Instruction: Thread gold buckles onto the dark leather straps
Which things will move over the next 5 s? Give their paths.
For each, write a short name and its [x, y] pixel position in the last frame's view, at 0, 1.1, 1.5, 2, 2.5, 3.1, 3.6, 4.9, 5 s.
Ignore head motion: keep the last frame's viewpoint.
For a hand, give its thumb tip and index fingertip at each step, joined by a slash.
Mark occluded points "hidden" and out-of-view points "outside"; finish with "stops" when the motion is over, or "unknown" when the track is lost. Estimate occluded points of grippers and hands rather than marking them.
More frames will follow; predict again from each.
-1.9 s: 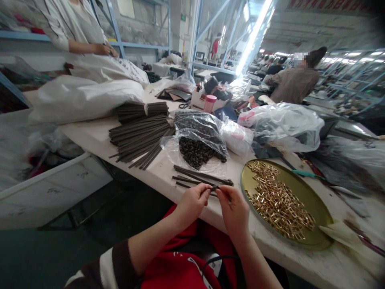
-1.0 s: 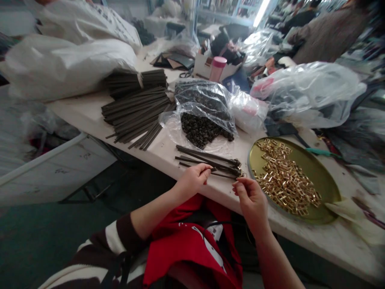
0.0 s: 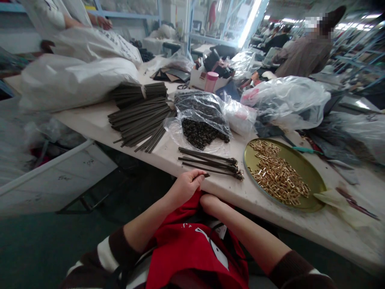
dark leather strap: [205, 175] [216, 181] [215, 178] [214, 183] [212, 184] [210, 180] [212, 183] [230, 232] [231, 233]
gold buckle: hidden [219, 181] [218, 176] [218, 183] [217, 184] [218, 179] [221, 181] [246, 234] [247, 233]
left hand: [204, 177]/[207, 177] [216, 182]/[218, 187] [215, 181]/[221, 180] [212, 185]/[215, 172] [214, 186]/[215, 169] [213, 179]/[210, 180] [216, 186]/[219, 185] [240, 241]/[239, 234] [241, 243]/[240, 236]
right hand: [200, 184]/[200, 180] [221, 179]/[221, 182] [220, 180]/[216, 177] [217, 187]/[216, 186] [219, 184]/[216, 183] [220, 180]/[218, 179] [222, 181]/[221, 178] [248, 240]/[248, 234] [249, 241]/[249, 235]

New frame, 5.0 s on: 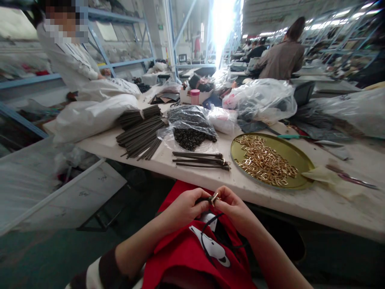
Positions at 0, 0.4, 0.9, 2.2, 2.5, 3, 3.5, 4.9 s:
dark leather strap: [203, 200] [211, 198] [210, 184] [201, 192] [201, 197] [206, 194] [204, 185] hidden
gold buckle: [214, 197] [219, 197] [213, 184] hidden hidden hidden hidden hidden
bunch of buckled leather straps: [200, 160] [200, 160] [200, 160] [200, 160] [200, 160] [200, 160] [200, 160] [290, 184]
left hand: [210, 205]/[212, 204] [213, 202]/[215, 206] [211, 187]/[208, 191] [199, 193]/[206, 186] [200, 199]/[207, 191] [207, 192]/[203, 192] [205, 181]/[203, 192] [238, 189]/[237, 178]
right hand: [214, 202]/[217, 200] [216, 204]/[214, 192] [212, 187]/[208, 185] [207, 191]/[206, 191] [204, 196]/[203, 195] [209, 193]/[202, 188] [208, 184]/[201, 176] [298, 169]/[290, 174]

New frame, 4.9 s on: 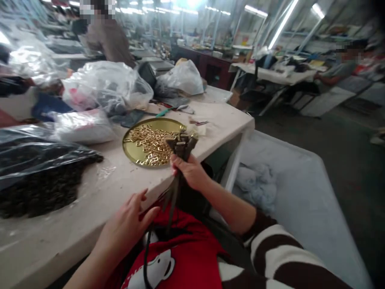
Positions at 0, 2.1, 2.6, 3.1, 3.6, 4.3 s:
dark leather strap: hidden hidden hidden outside [100, 250] [108, 248]
left hand: [154, 207]/[148, 194] [117, 212]/[122, 207] outside outside [103, 247]/[97, 254] [119, 228]/[116, 232]
right hand: [172, 158]/[173, 161] [195, 173]/[193, 169] [111, 206]/[112, 203] unknown

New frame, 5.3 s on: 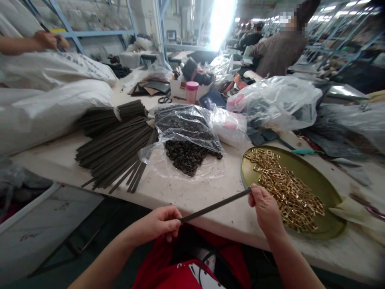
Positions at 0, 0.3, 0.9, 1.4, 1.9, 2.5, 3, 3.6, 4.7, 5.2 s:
dark leather strap: [202, 212] [171, 202] [157, 179] [169, 181] [171, 180] [179, 190] [175, 228] [200, 235] [217, 246] [227, 230]
clear plastic bag of small dark loops: [185, 142] [185, 142] [185, 142] [193, 150] [189, 143] [194, 149] stops
small dark leather loop: hidden hidden hidden hidden hidden hidden hidden [217, 207] [229, 238] [232, 228]
left hand: [183, 222]/[180, 224] [137, 182]/[135, 187] [169, 169]/[169, 164] [177, 175]/[177, 167] [176, 175]/[178, 168] [182, 183]/[183, 177] [185, 202]/[191, 196] [209, 223]/[217, 218] [221, 248]/[219, 263] [228, 233]/[228, 221]
right hand: [251, 186]/[251, 200] [222, 223]/[228, 235] [209, 173]/[206, 174] [221, 181]/[216, 184] [182, 155]/[181, 144] [197, 163]/[195, 158] [198, 178]/[200, 179] [220, 208]/[221, 209] [233, 239]/[228, 231] [231, 231]/[223, 230]

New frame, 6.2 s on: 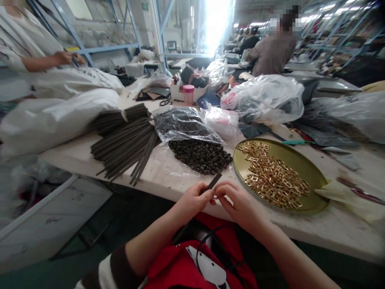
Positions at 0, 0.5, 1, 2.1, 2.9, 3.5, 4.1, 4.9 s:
dark leather strap: [202, 194] [200, 201] [198, 199] [197, 204] [199, 201] [203, 203] [201, 210] [204, 203]
gold buckle: [215, 195] [213, 199] [211, 202] [211, 201] [210, 206] [215, 201] [207, 206] [208, 205]
left hand: [216, 191]/[215, 196] [214, 203]/[211, 199] [211, 200]/[212, 198] [210, 208]/[210, 208] [211, 204]/[212, 204] [204, 207]/[207, 213] [207, 216]/[209, 211] [205, 204]/[206, 210]
right hand: [219, 196]/[216, 201] [216, 203]/[216, 196] [214, 201]/[213, 198] [213, 203]/[214, 197] [210, 205]/[208, 204] [216, 201]/[212, 193] [209, 206]/[207, 204] [211, 197]/[211, 206]

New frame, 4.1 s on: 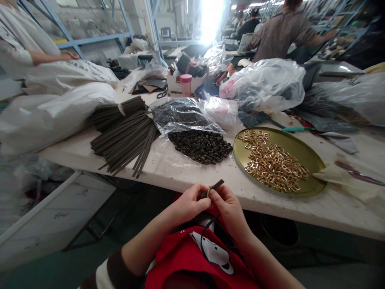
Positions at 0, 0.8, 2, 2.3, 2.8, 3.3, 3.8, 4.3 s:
dark leather strap: [203, 195] [206, 189] [202, 196] [200, 193] [204, 195] [204, 206] [203, 201] [201, 199]
gold buckle: [209, 192] [210, 191] [208, 196] [206, 193] [207, 195] [209, 205] [208, 203] [207, 200]
left hand: [209, 201]/[210, 196] [206, 190]/[208, 196] [206, 199]/[209, 199] [208, 195]/[206, 197] [209, 196]/[205, 200] [207, 207]/[206, 209] [207, 204]/[205, 207] [206, 201]/[205, 204]
right hand: [211, 191]/[209, 190] [212, 183]/[213, 192] [209, 191]/[210, 196] [208, 189]/[210, 191] [218, 190]/[206, 193] [213, 205]/[211, 206] [211, 202]/[212, 207] [210, 198]/[211, 197]

